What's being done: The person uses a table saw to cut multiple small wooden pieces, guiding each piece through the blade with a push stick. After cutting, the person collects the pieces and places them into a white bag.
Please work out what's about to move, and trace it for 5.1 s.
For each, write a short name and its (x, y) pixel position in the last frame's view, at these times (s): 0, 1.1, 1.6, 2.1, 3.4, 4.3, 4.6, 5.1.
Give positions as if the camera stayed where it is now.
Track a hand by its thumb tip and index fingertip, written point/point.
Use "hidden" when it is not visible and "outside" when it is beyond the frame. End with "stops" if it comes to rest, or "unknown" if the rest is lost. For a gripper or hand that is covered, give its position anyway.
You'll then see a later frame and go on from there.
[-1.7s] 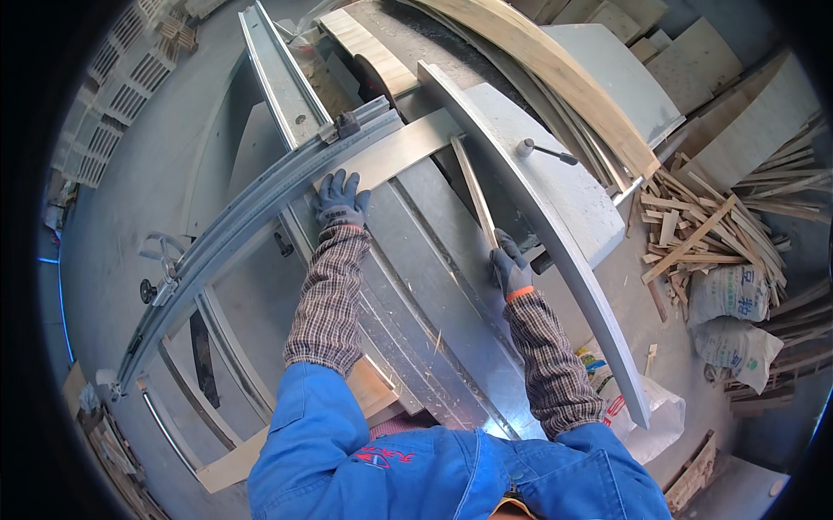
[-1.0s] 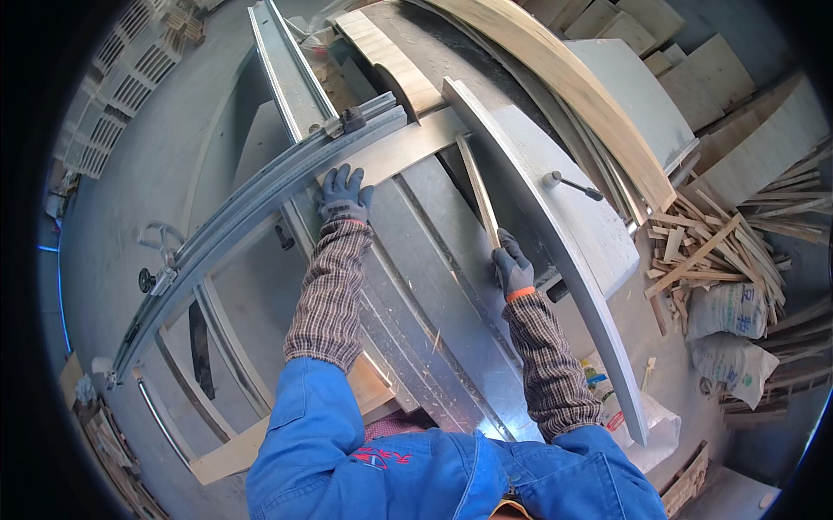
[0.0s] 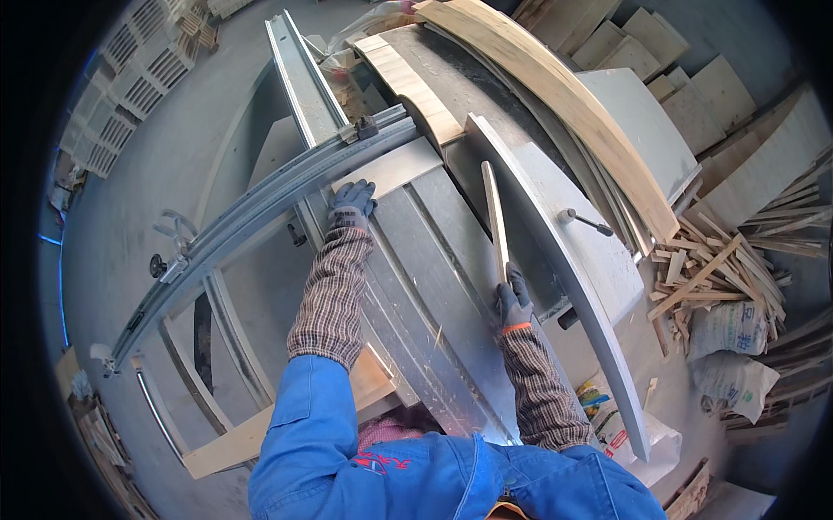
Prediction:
narrow wooden push stick: (496, 221) (511, 259) (509, 243) (497, 224) (505, 263) (507, 245) (501, 234) (488, 214)
short pale wooden plank: (387, 172) (446, 193) (444, 186) (430, 174) (429, 196) (463, 177) (458, 169) (439, 154)
metal sliding saw table with crosscut fence: (423, 283) (441, 315) (440, 309) (436, 297) (431, 298) (438, 306) (436, 299) (428, 284)
left hand: (362, 195)/(368, 182) (415, 229)/(410, 210) (418, 220)/(410, 204) (408, 203)/(400, 187) (411, 215)/(409, 210) (443, 203)/(447, 192) (439, 194)/(443, 184) (430, 175)/(429, 165)
right hand: (500, 287)/(507, 270) (523, 317)/(528, 297) (520, 300)/(523, 283) (511, 283)/(516, 263) (515, 328)/(521, 308) (519, 304)/(524, 286) (515, 292)/(521, 272) (501, 273)/(506, 254)

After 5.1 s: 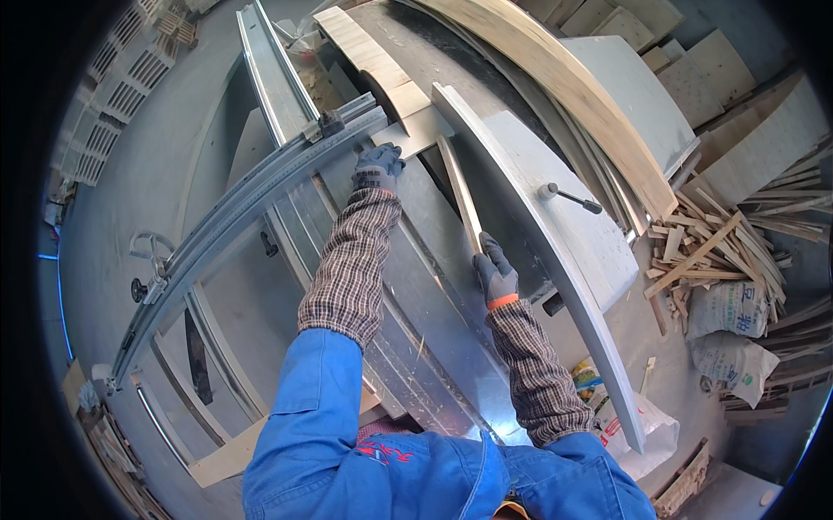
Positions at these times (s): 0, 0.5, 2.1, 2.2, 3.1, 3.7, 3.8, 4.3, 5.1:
narrow wooden push stick: (461, 195) (442, 143) (514, 353) stops
short pale wooden plank: (406, 135) hidden (641, 458) (643, 462) hidden hidden hidden hidden hidden
long wooden plank with a dark knot: (232, 455) (232, 455) (232, 455) (232, 455) (279, 440) (262, 395) (266, 384) (287, 363) (161, 306)
metal sliding saw table with crosscut fence: (405, 276) (405, 260) (421, 305) stops
left hand: (398, 158)/(397, 149) (390, 143)/(391, 141) (483, 388)/(503, 357) (455, 365)/(472, 336) (314, 454)/(279, 412) (274, 429)/(247, 384) (272, 419)/(257, 378) (286, 375)/(295, 348) unknown
right hand: (478, 258)/(484, 237) (460, 195)/(463, 180) (636, 458)/(629, 452) (636, 455)/(628, 449) (546, 402)/(556, 390) (550, 401)/(558, 389) (549, 401)/(557, 388) (538, 403)/(543, 390) (486, 384)/(490, 367)

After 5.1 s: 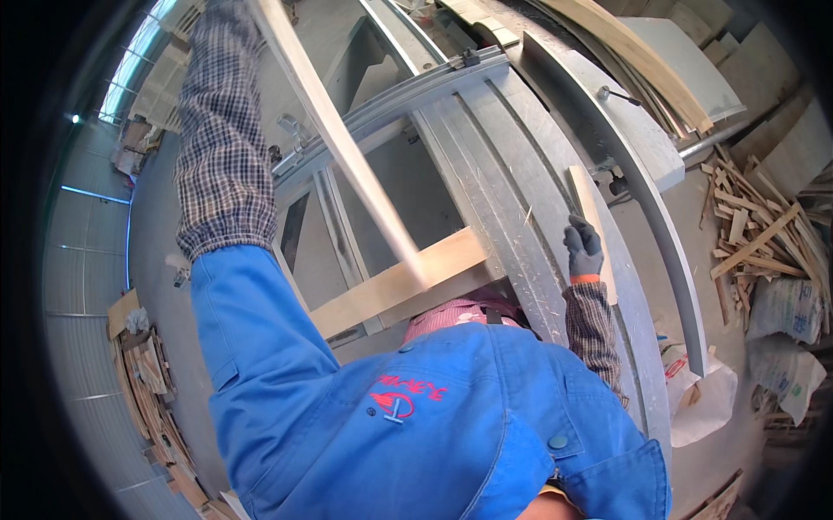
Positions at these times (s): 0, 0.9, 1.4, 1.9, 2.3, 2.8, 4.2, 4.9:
narrow wooden push stick: (590, 216) (590, 216) (590, 216) (590, 216) (590, 216) (589, 223) (562, 117) (553, 106)
long wooden plank with a dark knot: (325, 123) (411, 148) (419, 158) (422, 146) (425, 139) (430, 123) (426, 104) (424, 101)
metal sliding saw table with crosscut fence: (514, 198) (514, 198) (514, 198) (514, 198) (514, 198) (509, 194) (509, 179) (511, 170)
left hand: outside (244, 186)/(259, 170) (305, 210)/(323, 211) (331, 175)/(348, 181) (338, 170)/(353, 179) (446, 148)/(436, 121) (451, 120)/(435, 87) (449, 115)/(432, 84)
right hand: (568, 229)/(571, 218) (573, 157)/(566, 159) (545, 125)/(543, 127) (571, 161)/(571, 161) (598, 227)/(606, 219) (592, 265)/(614, 249) (572, 144)/(573, 138) (562, 131)/(565, 125)

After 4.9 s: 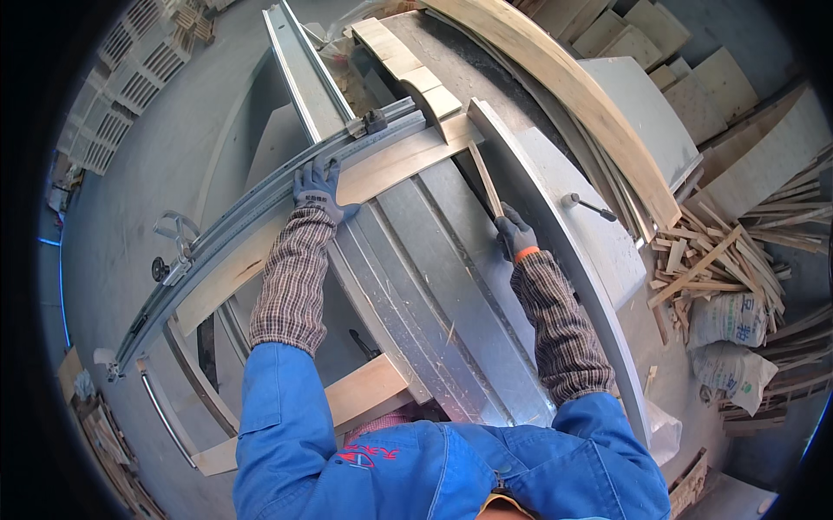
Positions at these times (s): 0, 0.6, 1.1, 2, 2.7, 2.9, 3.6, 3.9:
narrow wooden push stick: (487, 182) (498, 199) (508, 283) (521, 296) (500, 215) (497, 208) (490, 194) (485, 187)
long wooden plank with a dark knot: (319, 203) (303, 205) (307, 222) (332, 211) (335, 214) (333, 211) (330, 204) (319, 202)
metal sliding saw table with crosscut fence: (432, 273) (428, 266) (429, 282) (434, 298) (434, 296) (431, 293) (430, 282) (428, 276)
left hand: (354, 206)/(333, 159) (356, 203)/(332, 158) (356, 211)/(328, 169) (283, 249)/(291, 252) (337, 234)/(304, 192) (340, 234)/(312, 188) (338, 223)/(309, 180) (336, 217)/(308, 176)
right hand: (496, 219)/(499, 206) (498, 240)/(496, 236) (516, 320)/(508, 319) (523, 340)/(518, 326) (516, 265)/(516, 246) (508, 255)/(509, 237) (502, 242)/(503, 223) (498, 233)/(498, 216)

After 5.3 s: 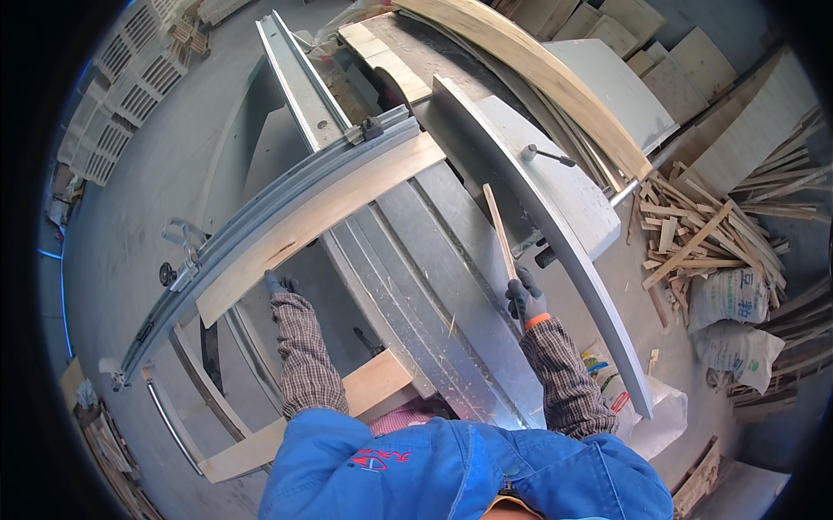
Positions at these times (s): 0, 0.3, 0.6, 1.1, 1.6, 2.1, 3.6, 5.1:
narrow wooden push stick: (501, 237) (498, 238) (500, 231) (481, 191) (476, 184) (468, 174) (496, 243) (483, 184)
long wooden plank with a dark knot: (316, 213) (319, 211) (340, 200) (339, 199) (338, 194) (332, 189) (322, 215) (350, 191)
left hand: (271, 267)/(277, 271) (271, 258)/(276, 256) (293, 245)/(303, 246) (342, 225)/(312, 187) (346, 216)/(322, 174) (343, 205)/(319, 167) (275, 265)/(282, 269) (351, 215)/(339, 186)
right hand: (512, 283)/(513, 265) (509, 284)/(509, 266) (511, 279)/(511, 261) (496, 235)/(497, 219) (491, 227)/(492, 211) (484, 214)/(484, 200) (510, 293)/(512, 274) (497, 225)/(498, 210)

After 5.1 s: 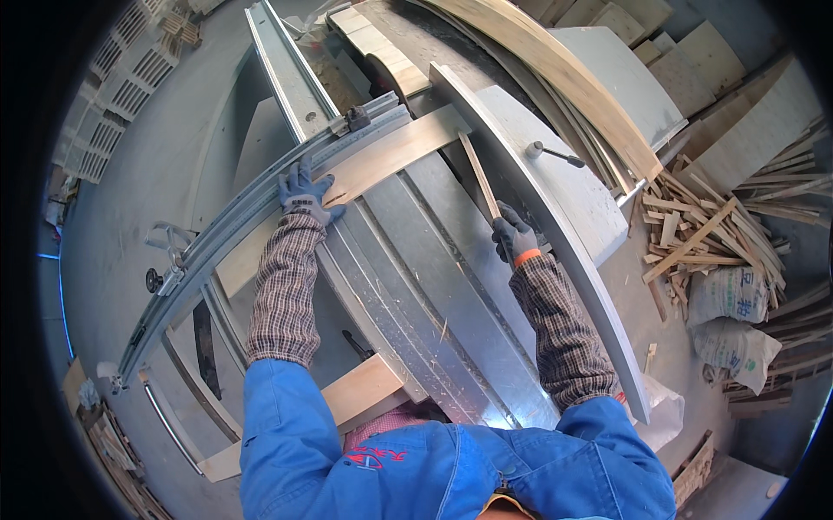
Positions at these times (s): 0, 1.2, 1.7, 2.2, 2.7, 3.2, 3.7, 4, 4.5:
narrow wooden push stick: (480, 177) (479, 187) (487, 225) (503, 244) (491, 218) (479, 185) (464, 167) (454, 156) (472, 192)
long wooden plank with a dark knot: (338, 185) (316, 182) (321, 188) (339, 195) (358, 183) (354, 177) (341, 165) (324, 171) (326, 172)
metal sliding saw table with crosscut fence: (416, 270) (414, 253) (418, 262) (426, 279) (427, 279) (424, 271) (414, 254) (409, 248) (411, 246)
left hand: (340, 210)/(327, 179) (337, 194)/(324, 166) (339, 201)/(326, 174) (364, 206)/(359, 190) (392, 189)/(366, 158) (388, 185)/(364, 159) (377, 170)/(354, 145) stops
right hand: (495, 221)/(496, 204) (492, 235)/(495, 219) (500, 278)/(503, 258) (513, 300)/(516, 278) (507, 273)/(507, 253) (495, 231)/(493, 214) (481, 213)/(480, 197) (470, 199)/(471, 186) (484, 244)/(487, 228)

